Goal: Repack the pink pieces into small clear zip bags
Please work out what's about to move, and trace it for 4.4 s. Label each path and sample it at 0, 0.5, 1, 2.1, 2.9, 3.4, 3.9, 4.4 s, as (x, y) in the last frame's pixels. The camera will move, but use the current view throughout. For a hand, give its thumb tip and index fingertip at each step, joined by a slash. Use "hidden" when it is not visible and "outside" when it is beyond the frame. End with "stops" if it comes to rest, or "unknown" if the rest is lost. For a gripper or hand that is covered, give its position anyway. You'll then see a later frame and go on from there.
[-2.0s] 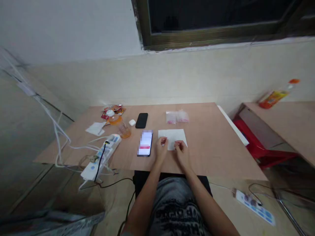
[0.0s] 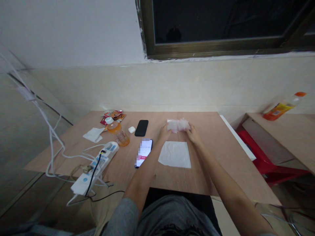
stack of small clear zip bags: (178, 125) (174, 128) (174, 130) (172, 135) stops
small clear zip bag: hidden hidden hidden hidden (184, 132) (187, 142) (176, 150) (172, 151)
left hand: (172, 130)/(171, 124) (170, 135)/(170, 131) (171, 135)/(171, 129) (148, 151)/(142, 140) (180, 161)/(181, 154) (180, 152)/(181, 149) (175, 148)/(176, 148) (173, 152)/(174, 154)
right hand: (186, 127)/(188, 123) (178, 134)/(178, 130) (178, 131)/(180, 125) (180, 132)/(179, 129) (189, 128)/(189, 130) (190, 141)/(191, 136) (176, 152)/(175, 149) (173, 156)/(173, 157)

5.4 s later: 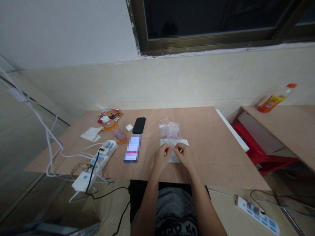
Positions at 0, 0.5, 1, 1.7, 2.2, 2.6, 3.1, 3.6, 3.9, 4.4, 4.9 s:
small clear zip bag: (173, 146) (170, 146) (173, 144) (172, 145) (170, 147) (169, 148) (168, 148) (168, 147) (157, 141) (152, 147) (151, 150)
left hand: (172, 148)/(172, 152) (169, 147)/(170, 151) (176, 151)/(178, 150) (165, 144)/(168, 145) (167, 147)/(165, 145) (166, 147)/(166, 148) (166, 145)/(165, 147) (164, 144)/(163, 146) (153, 143)/(149, 142) (153, 152)/(147, 146) (167, 154)/(169, 149)
right hand: (176, 148)/(177, 153) (172, 147)/(171, 146) (175, 142)/(170, 143) (180, 141)/(175, 143) (176, 142)/(174, 145) (175, 143)/(173, 148) (174, 143)/(175, 151) (174, 143)/(175, 150) (178, 141)/(179, 149) (170, 144)/(172, 149) (171, 145)/(172, 147)

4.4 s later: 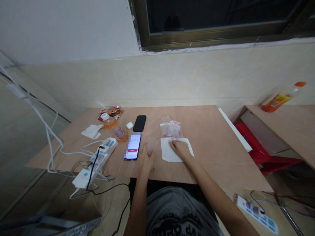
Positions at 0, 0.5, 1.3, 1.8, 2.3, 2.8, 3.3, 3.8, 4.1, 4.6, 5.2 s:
left hand: (153, 150)/(147, 144) (167, 153)/(169, 148) (175, 157)/(173, 148) (175, 158)/(173, 149) (177, 159)/(177, 159) (177, 150)/(179, 149) (175, 148)/(175, 147) (171, 141)/(169, 135) (171, 139)/(169, 133) (169, 133)/(171, 133) (168, 139)/(167, 140)
right hand: (171, 143)/(173, 148) (171, 144)/(173, 145) (180, 144)/(179, 142) (181, 147)/(182, 139) (181, 144)/(181, 141) (182, 140)/(181, 139) (178, 139)/(177, 136) (176, 137)/(175, 134) (177, 136)/(176, 135) (185, 133)/(184, 133) (181, 139)/(181, 137)

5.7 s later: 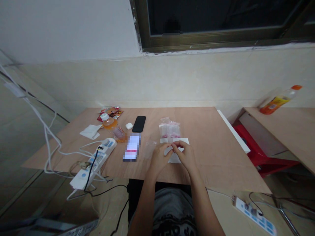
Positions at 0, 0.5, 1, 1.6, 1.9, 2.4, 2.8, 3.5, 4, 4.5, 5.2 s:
small clear zip bag: (171, 143) (170, 144) (171, 145) (172, 146) (171, 144) (167, 142) (163, 144) (172, 142) (172, 143) stops
left hand: (172, 150)/(174, 147) (173, 149)/(173, 148) (172, 148)/(173, 150) (174, 147)/(173, 151) (173, 147)/(173, 146) (172, 148)/(171, 150) (172, 151)/(171, 152) (176, 151)/(174, 149) (173, 149)/(176, 149) (173, 149)/(175, 151) (172, 149)/(172, 154)

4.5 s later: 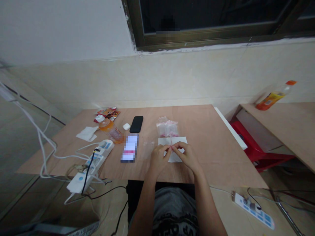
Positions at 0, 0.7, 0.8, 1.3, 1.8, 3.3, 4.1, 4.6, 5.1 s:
small clear zip bag: (170, 143) (170, 145) (170, 145) (172, 144) (174, 144) (167, 143) (156, 141) (147, 142) (147, 146)
left hand: (170, 149)/(173, 150) (170, 148)/(170, 154) (170, 148)/(170, 154) (168, 148)/(170, 152) (175, 150)/(177, 151) (165, 142)/(165, 139) (158, 143)/(160, 140) (149, 147)/(146, 140) (147, 156)/(146, 153)
right hand: (172, 147)/(171, 149) (172, 147)/(171, 150) (172, 147)/(172, 150) (176, 146)/(175, 146) (174, 142)/(169, 147) (175, 142)/(176, 147) (178, 141)/(180, 149) (172, 139)/(175, 146) (172, 141)/(173, 145)

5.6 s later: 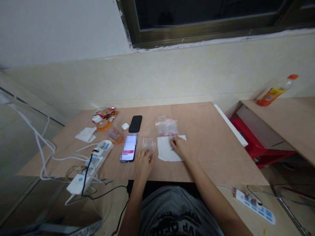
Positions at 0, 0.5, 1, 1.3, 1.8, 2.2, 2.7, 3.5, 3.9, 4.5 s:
small clear zip bag: (161, 118) (161, 118) (162, 118) (162, 116) (160, 119) (175, 140) (172, 147) (170, 149) (172, 148) (171, 146)
left hand: (153, 155)/(153, 151) (161, 133)/(160, 129) (160, 120)/(160, 116) (159, 116)/(159, 112) (157, 115)/(158, 115) (174, 143)/(177, 142) (172, 147)/(171, 150) (171, 149)/(171, 156) (165, 148)/(165, 154) (171, 149)/(172, 151)
right hand: (171, 140)/(173, 144) (171, 140)/(173, 143) (170, 141)/(172, 143) (171, 141)/(172, 143) (174, 136)/(174, 139) (178, 138)/(177, 145) (171, 146)/(173, 153) (171, 149)/(172, 156) (176, 146)/(178, 151) (169, 147)/(167, 152)

